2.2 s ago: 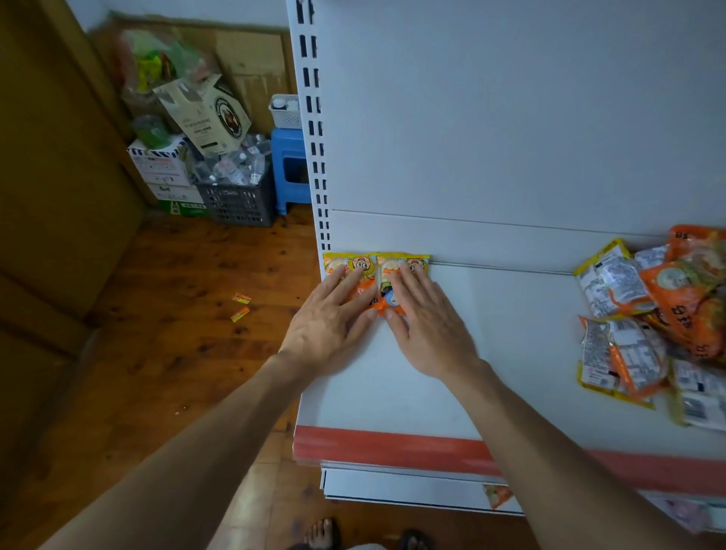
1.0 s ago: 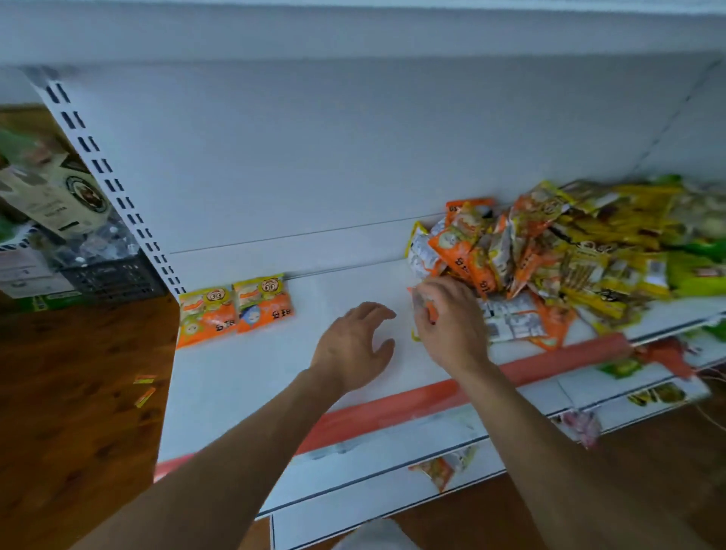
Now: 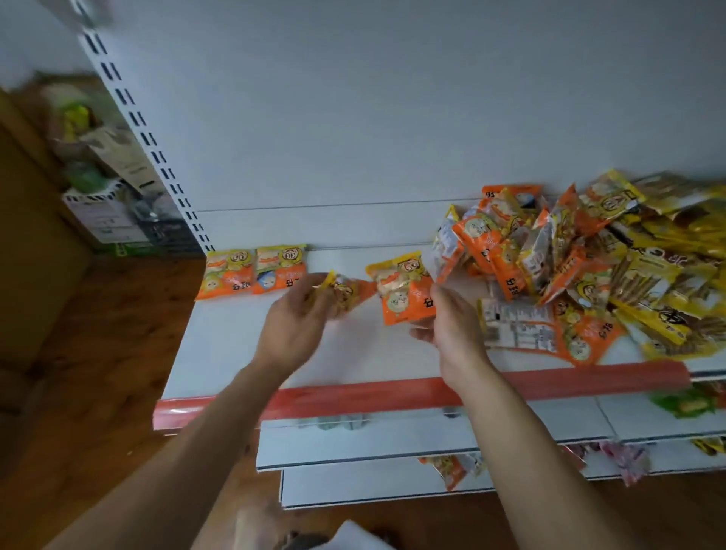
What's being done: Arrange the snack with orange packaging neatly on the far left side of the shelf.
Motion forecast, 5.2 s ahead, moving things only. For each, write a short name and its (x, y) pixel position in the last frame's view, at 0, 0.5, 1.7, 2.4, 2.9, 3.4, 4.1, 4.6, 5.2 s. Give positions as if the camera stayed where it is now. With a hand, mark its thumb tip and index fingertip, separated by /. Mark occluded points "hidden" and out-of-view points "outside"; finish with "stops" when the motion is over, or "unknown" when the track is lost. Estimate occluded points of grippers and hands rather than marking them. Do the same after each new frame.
orange snack packet: (344, 293) (301, 344) (210, 333) stops
orange snack packet: (403, 288) (335, 313) (259, 327) (279, 328) stops
orange snack packet: (520, 325) (520, 325) (520, 325) (520, 325) (502, 327) (488, 323) (406, 291) (297, 293) (220, 274)
orange snack packet: hidden hidden hidden hidden (561, 259) (554, 260) (509, 240) (374, 265) (269, 265)
left hand: (331, 288)/(337, 285) (304, 329)/(303, 293) (210, 345)/(217, 307) (275, 311)/(282, 288) (500, 345)/(507, 295) (482, 329)/(491, 310) (418, 280)/(416, 287) (287, 274)/(287, 266) (202, 254)/(194, 259)
right hand: (431, 285)/(416, 293) (329, 319)/(333, 291) (243, 331)/(253, 298) (331, 301)/(347, 273) (519, 331)/(530, 303) (546, 279)/(558, 267) (515, 246)/(512, 219) (386, 260)/(373, 257) (254, 286)/(261, 255)

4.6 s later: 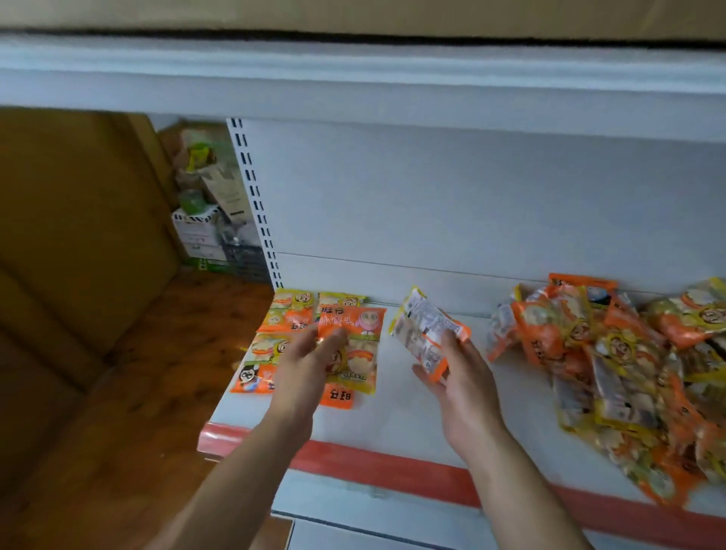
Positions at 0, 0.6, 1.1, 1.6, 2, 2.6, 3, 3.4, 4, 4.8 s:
orange snack packet: (349, 347) (280, 310) (286, 306) stops
orange snack packet: (429, 332) (328, 312) stops
orange snack packet: hidden (489, 318) (489, 318) (489, 318) (491, 325) (528, 317) (461, 306) (354, 321) (273, 355) (271, 351)
orange snack packet: hidden hidden hidden hidden (539, 322) (617, 332) (553, 301) (386, 311) (317, 361) (310, 364)
left hand: (344, 328)/(345, 321) (272, 291)/(264, 293) (287, 298)/(277, 280) (304, 277)/(300, 252) (500, 350)/(486, 304) (547, 330)/(550, 316) (462, 314)/(454, 298) (354, 311)/(366, 319) (251, 333)/(260, 349) (272, 350)/(283, 321)
right hand: (442, 331)/(429, 326) (310, 330)/(323, 301) (313, 316)/(319, 296) (378, 303)/(385, 287) (541, 342)/(566, 301) (606, 365)/(603, 329) (570, 330)/(580, 296) (383, 334)/(389, 298) (305, 389)/(312, 357) (293, 370)/(311, 334)

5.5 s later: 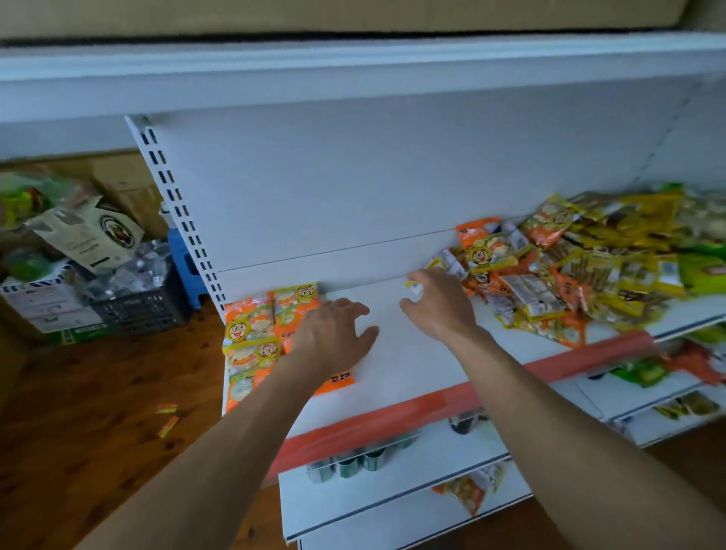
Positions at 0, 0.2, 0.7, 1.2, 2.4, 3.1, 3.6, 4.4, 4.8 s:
orange snack packet: (425, 284) (433, 288) (435, 286) (368, 295) (353, 298) (356, 297) (356, 297) hidden hidden
orange snack packet: (449, 264) (451, 264) (456, 264) (430, 258) (383, 289) (395, 285) (395, 285) hidden hidden
orange snack packet: (485, 245) (485, 245) (485, 245) (485, 245) (485, 245) (475, 234) (472, 237) (351, 293) (349, 295)
orange snack packet: (516, 238) (516, 238) (516, 238) (516, 238) (516, 238) (493, 240) (490, 238) (390, 281) (392, 284)
left hand: (376, 323)/(368, 303) (433, 322)/(422, 288) (447, 304)/(446, 278) (370, 273)/(364, 277) (349, 314)/(360, 295) (493, 266)/(491, 235) (472, 240)/(471, 226) (375, 313)/(358, 273) (381, 317)/(355, 276)
right hand: (404, 297)/(410, 277) (447, 286)/(454, 264) (473, 277)/(457, 263) (446, 256)/(443, 253) (378, 299)/(370, 279) (495, 242)/(494, 234) (503, 235)/(493, 225) (381, 295)/(375, 273) (376, 303)/(371, 275)

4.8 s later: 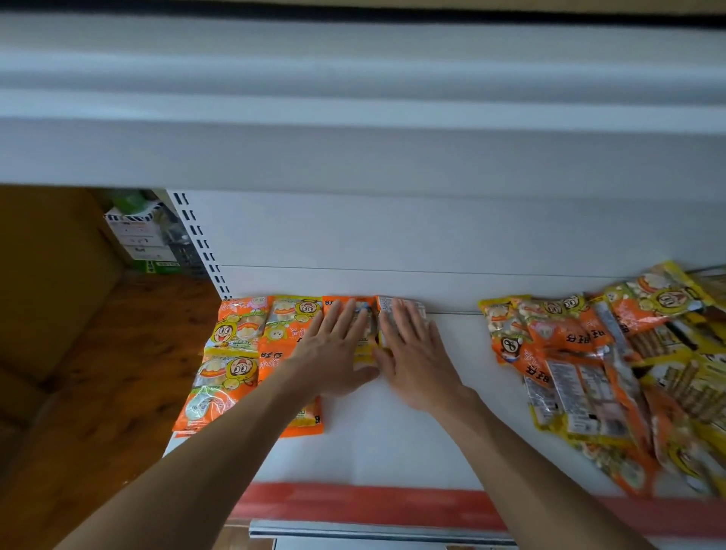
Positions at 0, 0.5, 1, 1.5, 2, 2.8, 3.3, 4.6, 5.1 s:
orange snack packet: (588, 399) (588, 399) (586, 395) (585, 391) (434, 393) (354, 422) (354, 414) (374, 440) (374, 440)
orange snack packet: (630, 397) (630, 397) (626, 365) (616, 391) (527, 373) (402, 411) (401, 399) (433, 407) (433, 407)
orange snack packet: hidden hidden hidden hidden hidden (504, 355) (504, 355) (517, 349) (434, 341)
orange snack packet: hidden hidden hidden hidden hidden (586, 425) (586, 425) (589, 405) (545, 394)
left hand: (378, 363)/(364, 304) (404, 328)/(402, 306) (609, 397)/(602, 350) (599, 407)/(591, 358) (429, 376)/(428, 330) (359, 410)/(374, 385) (363, 417)/(375, 384) (523, 382)/(550, 349) (427, 332)/(432, 348)
right hand: (376, 345)/(383, 307) (440, 310)/(437, 297) (619, 353)/(646, 337) (633, 365)/(622, 352) (537, 313)/(529, 306) (408, 412)/(399, 385) (389, 404)/(394, 363) (576, 423)/(573, 372) (537, 381)/(537, 367)

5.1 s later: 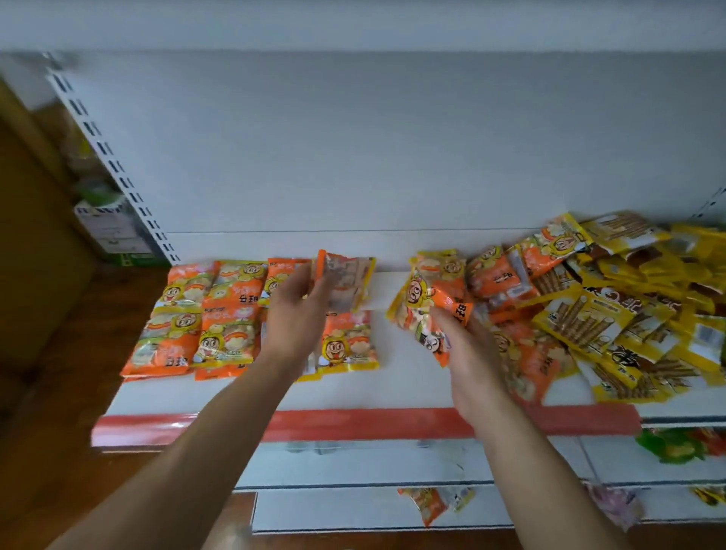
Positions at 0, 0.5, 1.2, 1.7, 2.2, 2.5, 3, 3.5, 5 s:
orange snack packet: (344, 281) (284, 332) (285, 339) stops
orange snack packet: (429, 314) (332, 333) (340, 332) stops
orange snack packet: (440, 272) (440, 272) (440, 272) (440, 272) (440, 272) (440, 272) (445, 286) (408, 260) (182, 282)
orange snack packet: hidden (494, 353) (494, 353) (494, 353) (494, 353) (494, 350) (494, 344) (476, 301) (219, 278)
left hand: (331, 270)/(337, 284) (296, 364)/(302, 329) (303, 314)/(301, 280) (303, 312)/(304, 281) (309, 308)/(310, 284) (373, 295)/(372, 276) (440, 312)/(449, 270) (414, 266)/(414, 258) (194, 297)/(197, 253)
right hand: (428, 307)/(426, 295) (333, 355)/(319, 309) (316, 305)/(326, 275) (312, 310)/(321, 281) (326, 296)/(330, 285) (397, 301)/(400, 288) (460, 361)/(478, 317) (475, 287)/(464, 265) (202, 289)/(206, 262)

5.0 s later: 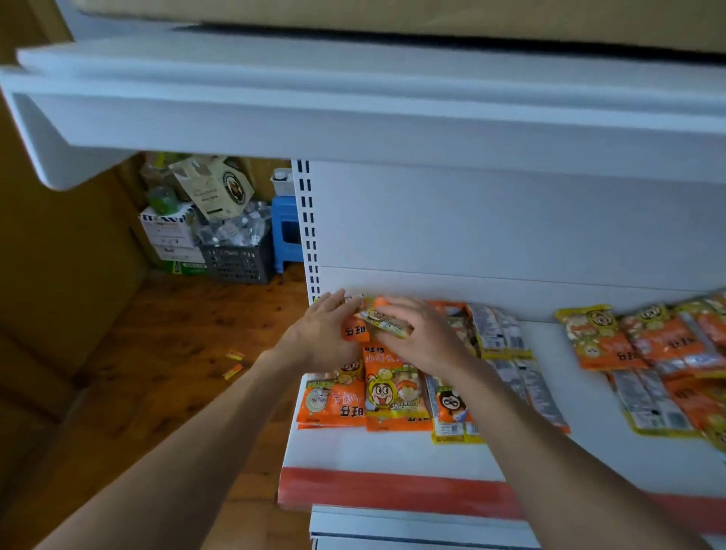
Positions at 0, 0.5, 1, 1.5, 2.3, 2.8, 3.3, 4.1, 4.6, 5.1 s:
orange snack packet: (599, 337) (599, 337) (599, 337) (599, 337) (603, 341) (606, 319) (595, 339) (364, 348) (456, 370) (454, 371)
orange snack packet: (650, 401) (650, 401) (650, 401) (650, 401) (650, 401) (641, 395) (630, 381) (509, 368) (532, 350) (507, 386)
left hand: (364, 339)/(358, 290) (350, 330)/(353, 292) (360, 316)/(362, 284) (500, 319)/(497, 307) (635, 369)/(626, 331) (623, 303)/(623, 299) (599, 327)/(634, 326) (373, 374)/(390, 337) (482, 398)/(490, 368) (494, 390)/(483, 350)
right hand: (376, 332)/(374, 302) (397, 329)/(373, 296) (392, 313)/(385, 285) (549, 329)/(550, 316) (657, 418)/(657, 380) (643, 426)/(645, 385) (635, 418)/(632, 379) (521, 362)/(510, 363) (545, 351)/(538, 354) (510, 377)/(504, 351)

